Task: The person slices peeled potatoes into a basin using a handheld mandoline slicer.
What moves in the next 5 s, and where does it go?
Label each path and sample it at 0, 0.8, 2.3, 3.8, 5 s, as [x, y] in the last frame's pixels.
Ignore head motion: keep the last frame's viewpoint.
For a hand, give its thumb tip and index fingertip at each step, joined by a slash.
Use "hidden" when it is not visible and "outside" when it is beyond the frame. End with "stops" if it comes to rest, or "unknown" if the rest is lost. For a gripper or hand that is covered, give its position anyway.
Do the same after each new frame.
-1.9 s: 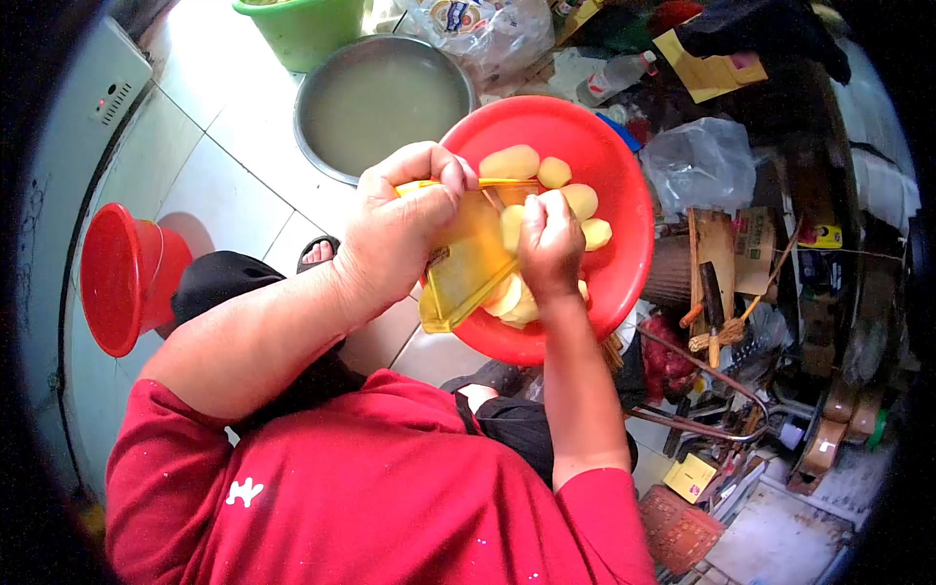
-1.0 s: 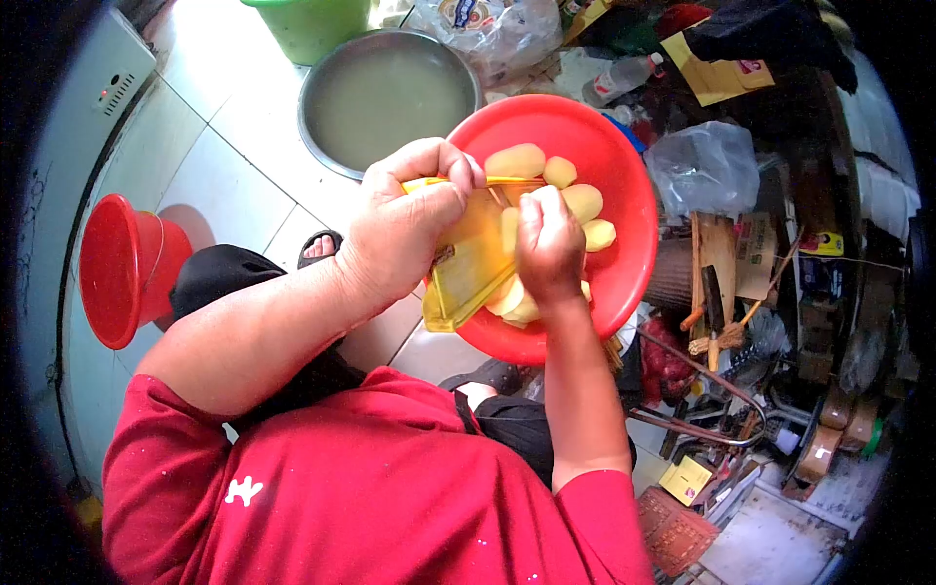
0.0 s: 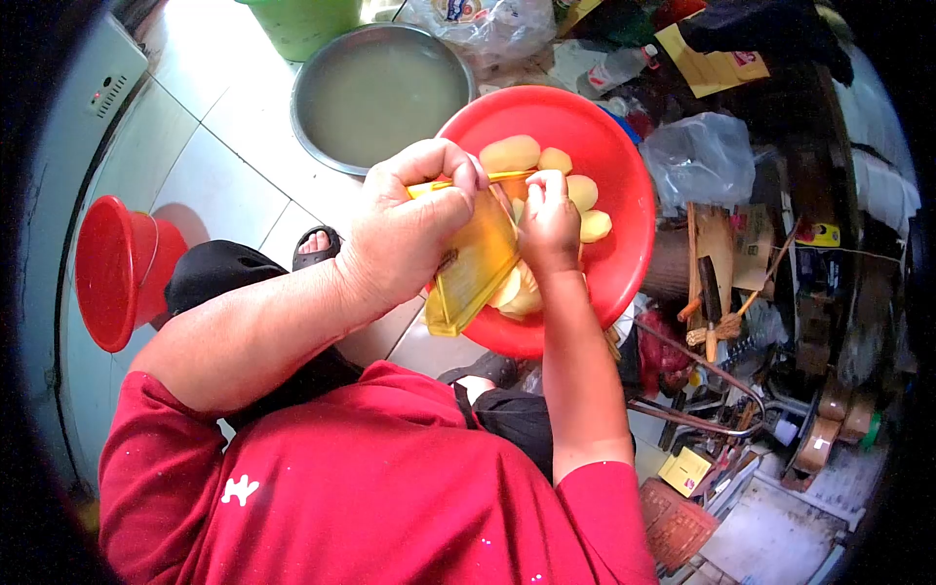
yellow mandoline slicer: [474, 252] [488, 218] [486, 234] [479, 235] [463, 243]
small peeled potato piece: [519, 212] [463, 276] hidden hidden hidden
long peeled potato: [509, 154] [509, 154] [503, 162] [553, 239] [552, 230]
left hand: [462, 199]/[468, 198] [460, 193]/[466, 188] [452, 235]/[456, 217] [466, 182]/[476, 169] [460, 186]/[468, 174]
right hand: [535, 183]/[534, 181] [433, 296]/[466, 249] [508, 174]/[529, 154] [567, 231]/[543, 217] [528, 236]/[559, 208]

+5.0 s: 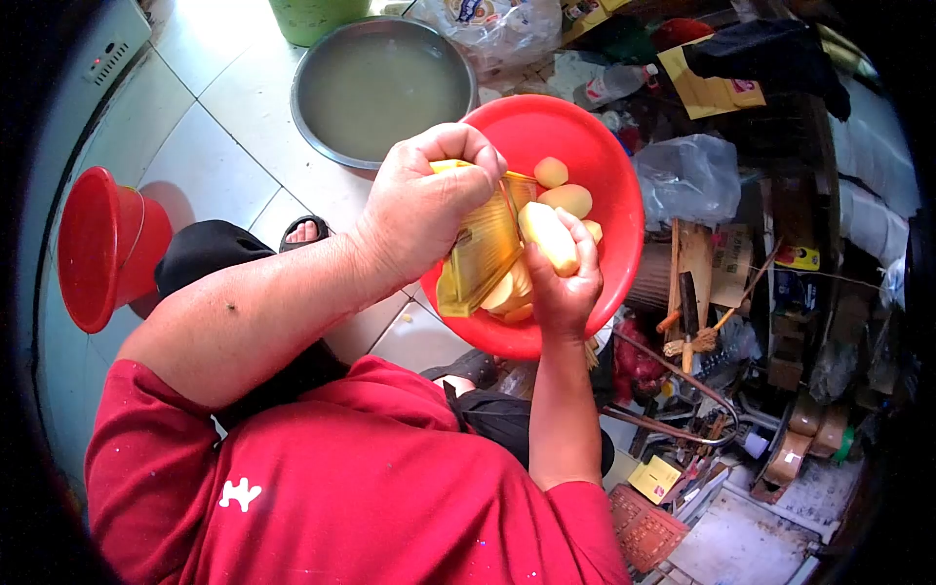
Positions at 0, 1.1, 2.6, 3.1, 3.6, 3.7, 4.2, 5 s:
yellow mandoline slicer: [481, 244] [472, 241] [469, 243] [460, 250] [470, 245] [467, 242] [471, 241] [484, 239]
long peeled potato: [548, 237] [548, 223] [539, 222] [518, 242] [539, 220] [531, 224] [535, 222] [538, 217]
left hand: [483, 189]/[492, 178] [481, 182]/[476, 184] [469, 198]/[469, 193] [471, 193]/[471, 193] [472, 201]/[472, 195] [470, 200]/[471, 194] [465, 191]/[475, 183] [459, 187]/[466, 177]
right hand: [530, 242]/[561, 217] [537, 221]/[552, 202] [525, 220]/[540, 199] [501, 247]/[527, 208] [525, 209]/[538, 195] [519, 223]/[533, 202] [550, 218]/[538, 199] [551, 210]/[554, 200]

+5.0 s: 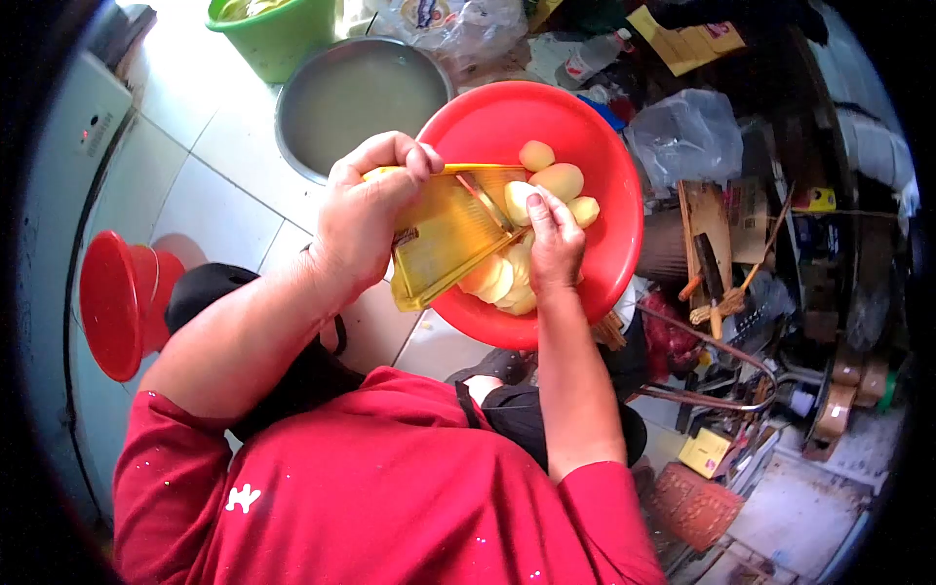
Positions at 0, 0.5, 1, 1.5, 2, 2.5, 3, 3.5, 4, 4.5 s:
yellow mandoline slicer: [449, 231] [468, 228] stops
long peeled potato: [522, 202] [505, 203] [477, 221] [515, 202] [512, 201] [466, 221] [500, 201] [512, 199] [476, 214] [476, 212]
right hand: [533, 191]/[537, 182] [513, 208]/[518, 194] [479, 246]/[499, 206] [517, 199]/[524, 194] [518, 199]/[520, 193] [477, 239]/[492, 207] [508, 207]/[516, 196] [518, 197]/[522, 197] [492, 224]/[497, 210] [487, 222]/[499, 217]

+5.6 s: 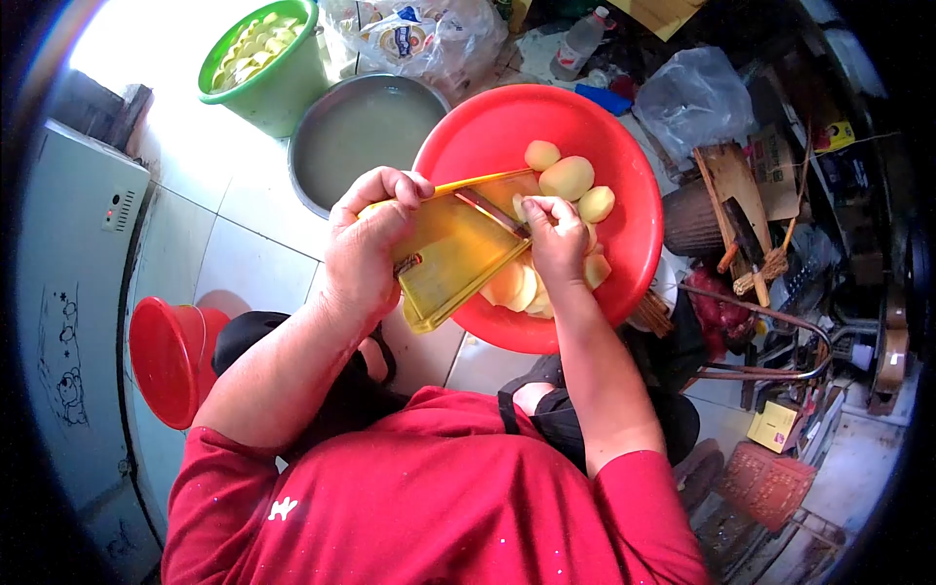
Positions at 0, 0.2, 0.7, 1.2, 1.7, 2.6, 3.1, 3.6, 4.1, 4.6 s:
yellow mandoline slicer: [459, 244] [457, 243] [453, 245] [460, 247] [443, 219] [441, 204] [441, 210] [448, 219] [467, 235] [438, 243]
long peeled potato: [521, 206] [522, 206] [474, 247] [523, 210] [518, 191] hidden hidden hidden hidden hidden
large oval peeled potato: [566, 178] [566, 178] [566, 178] [566, 178] [566, 178] [566, 178] [549, 169] [559, 164] [575, 201] [511, 199]
left hand: [407, 219]/[410, 202] [409, 214]/[409, 198] [406, 220]/[408, 202] [408, 220]/[409, 200] [357, 180]/[359, 166] [364, 169]/[368, 151] [371, 180]/[370, 162] [382, 192]/[379, 176] [412, 214]/[410, 201] [396, 227]/[393, 213]
right hand: [525, 201]/[529, 205] [536, 204]/[534, 203] [486, 246]/[495, 243] [533, 209]/[532, 207] [562, 213]/[563, 205] [479, 205]/[493, 193] [571, 184]/[563, 149] [564, 187]/[575, 153] [573, 217]/[594, 187] [524, 220]/[550, 175]

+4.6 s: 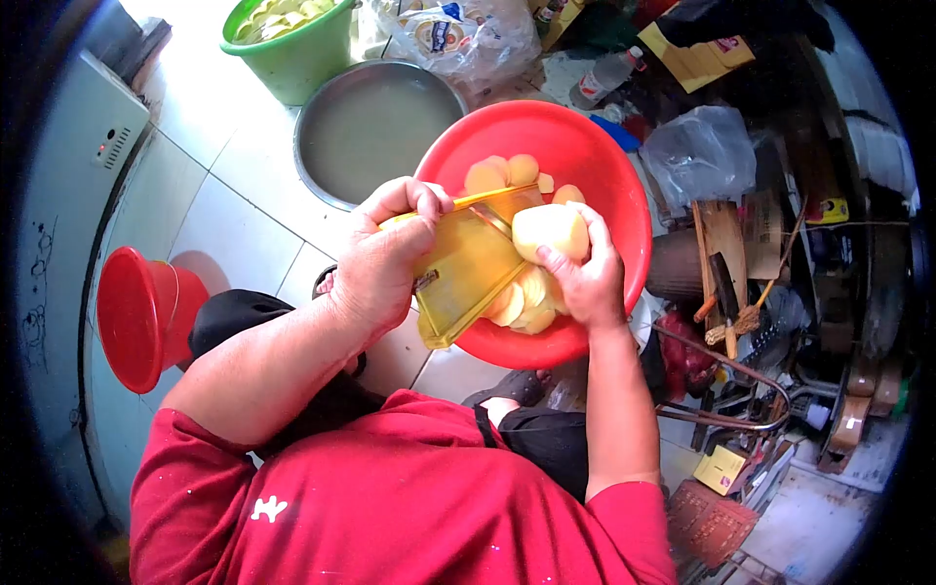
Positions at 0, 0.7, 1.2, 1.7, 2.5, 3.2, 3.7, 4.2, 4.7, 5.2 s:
yellow mandoline slicer: [469, 262] [455, 261] [459, 262] [447, 269] [442, 277] [452, 270] [444, 274] [451, 270] stops
large oval peeled potato: [550, 234] [527, 230] [547, 216] [495, 235] [479, 252] [522, 228] [476, 250] [522, 225] [535, 220] [534, 219]
right hand: [540, 248]/[571, 209] [527, 240]/[557, 206] [544, 213]/[561, 195] [509, 246]/[532, 206] [491, 259]/[524, 213] [514, 230]/[538, 211] [482, 252]/[517, 216] [514, 215]/[537, 205] [524, 203]/[550, 206] [545, 221]/[555, 202]

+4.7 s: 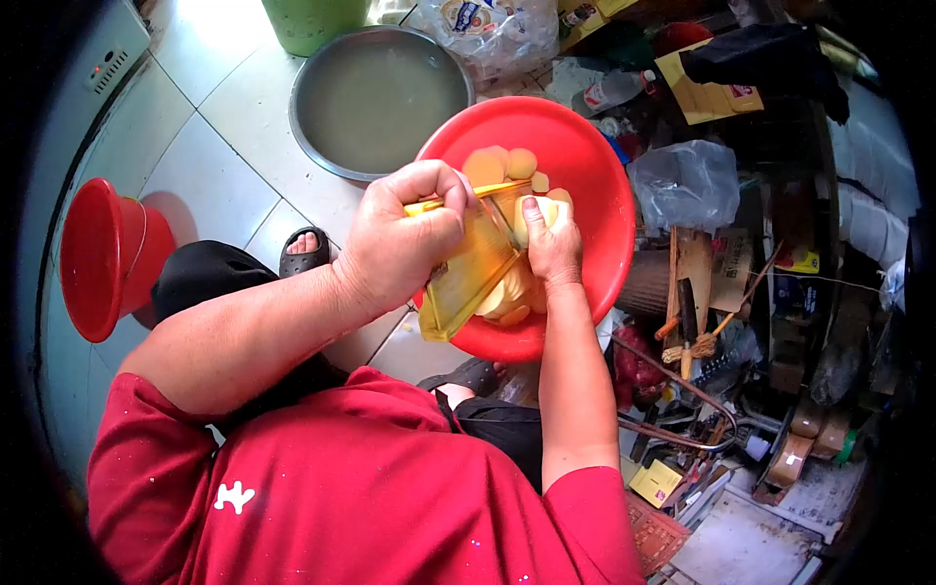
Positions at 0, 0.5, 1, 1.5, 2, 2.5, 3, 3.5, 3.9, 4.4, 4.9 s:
large oval peeled potato: [538, 219] [537, 217] [537, 219] [526, 221] [493, 241] [524, 216] [529, 217] [498, 234] [529, 217] [495, 238] [501, 223]
left hand: [457, 227]/[455, 221] [452, 209]/[454, 199] [457, 211]/[459, 207] [455, 204]/[457, 200] stops
right hand: [524, 200]/[545, 206] [541, 221]/[551, 204] [536, 218]/[552, 205] [524, 228]/[538, 208] [495, 251]/[523, 214] [514, 222]/[532, 208] [524, 219]/[535, 210] [481, 253]/[519, 213] [529, 217]/[537, 214] [496, 259]/[521, 222] [502, 240]/[522, 214]

